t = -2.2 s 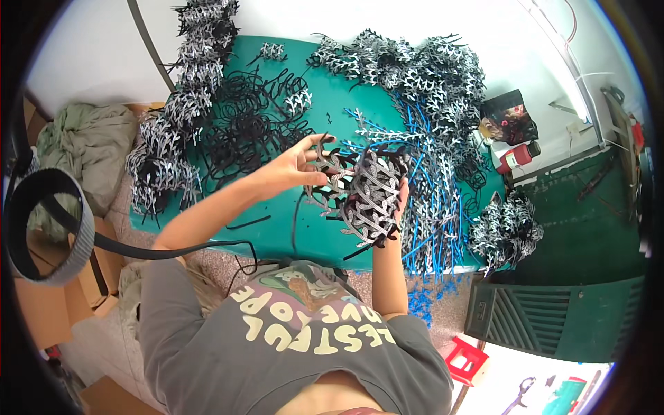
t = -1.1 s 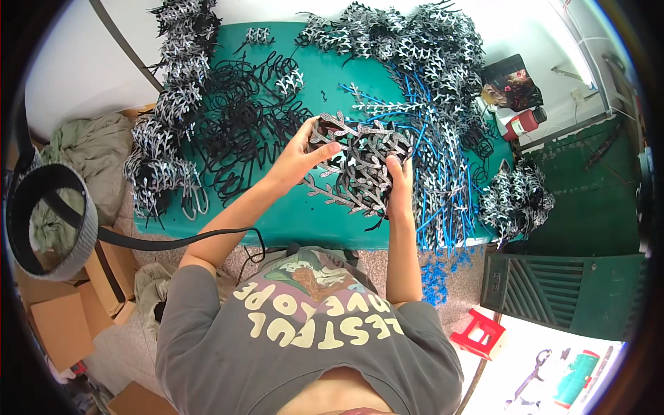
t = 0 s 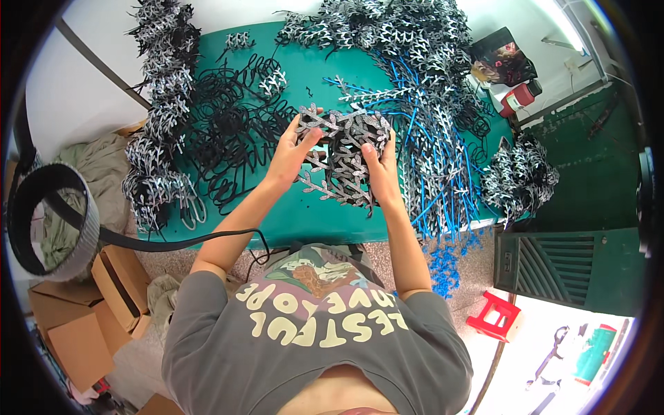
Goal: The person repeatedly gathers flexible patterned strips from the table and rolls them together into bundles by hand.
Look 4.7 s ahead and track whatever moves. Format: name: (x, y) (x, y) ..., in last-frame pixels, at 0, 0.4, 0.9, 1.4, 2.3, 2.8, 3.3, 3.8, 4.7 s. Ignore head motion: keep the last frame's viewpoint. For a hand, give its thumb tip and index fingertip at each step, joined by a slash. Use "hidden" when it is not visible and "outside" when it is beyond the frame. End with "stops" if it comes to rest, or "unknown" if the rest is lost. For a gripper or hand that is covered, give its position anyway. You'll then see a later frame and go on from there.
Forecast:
bundle of silver and black leaf-patterned strips: (344, 155) (347, 153) (351, 146) (348, 145) (354, 145) (350, 148) (341, 145) (338, 146) (346, 134)
left hand: (321, 129)/(321, 113) (335, 144)/(327, 113) (326, 130)/(323, 101) (314, 121)/(315, 103) (338, 150)/(337, 125) (312, 121)/(313, 102) (298, 111)/(303, 97) (324, 140)/(310, 95) (335, 153)/(313, 105)
right hand: (364, 141)/(378, 121) (360, 143)/(380, 117) (366, 139)/(385, 117) (374, 133)/(387, 116) (367, 140)/(386, 116) (369, 145)/(389, 119) (364, 149)/(380, 119) (353, 143)/(369, 114) (368, 124)/(382, 110)

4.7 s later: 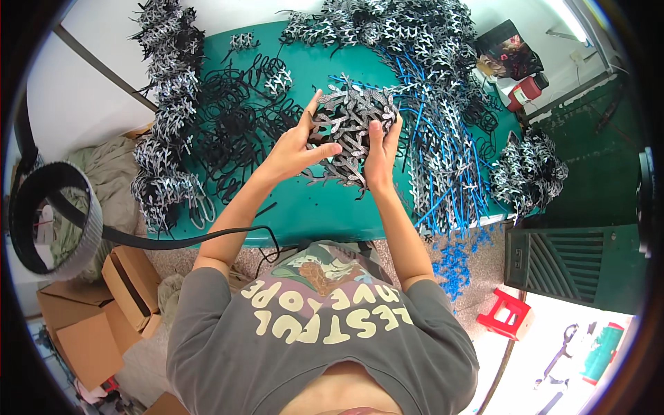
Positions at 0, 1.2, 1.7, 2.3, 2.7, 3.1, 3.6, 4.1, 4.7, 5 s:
bundle of silver and black leaf-patterned strips: (351, 131) (345, 132) (340, 138) (337, 143) (338, 144) (332, 145) (345, 134) (359, 132) (345, 129) (339, 125)
left hand: (339, 150)/(317, 103) (332, 153)/(306, 96) (310, 113)/(309, 82) (310, 121)/(308, 95) (320, 134)/(316, 103) (298, 115)/(310, 96) (308, 149)/(313, 122) (330, 181)/(315, 129) (308, 128)/(303, 101) (305, 120)/(314, 102)
right hand: (372, 120)/(386, 105) (336, 167)/(390, 103) (346, 138)/(374, 109) (353, 136)/(371, 113) (349, 136)/(366, 120) (329, 142)/(357, 115) (355, 126)/(366, 115) (381, 117)/(381, 113) (345, 116)/(377, 108) (328, 126)/(371, 111)

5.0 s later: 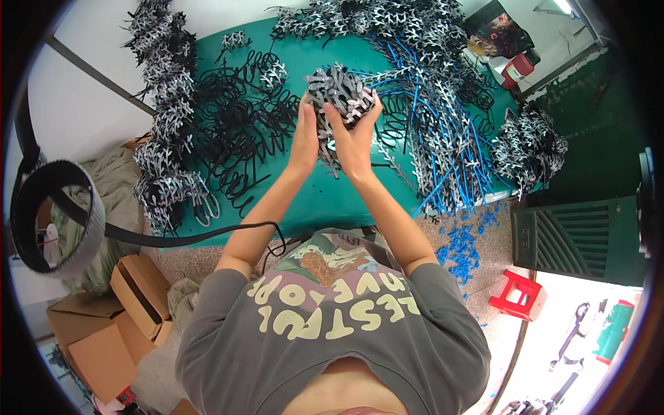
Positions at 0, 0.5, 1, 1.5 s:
bundle of silver and black leaf-patterned strips: (337, 107) (329, 129) (282, 132) (271, 132)
left hand: (304, 104)/(311, 88) (296, 103)/(303, 84) (249, 122)/(280, 107) (237, 128)/(265, 105)
right hand: (327, 107)/(367, 91) (315, 127)/(348, 104) (413, 108)/(408, 88) (363, 154)/(350, 135)

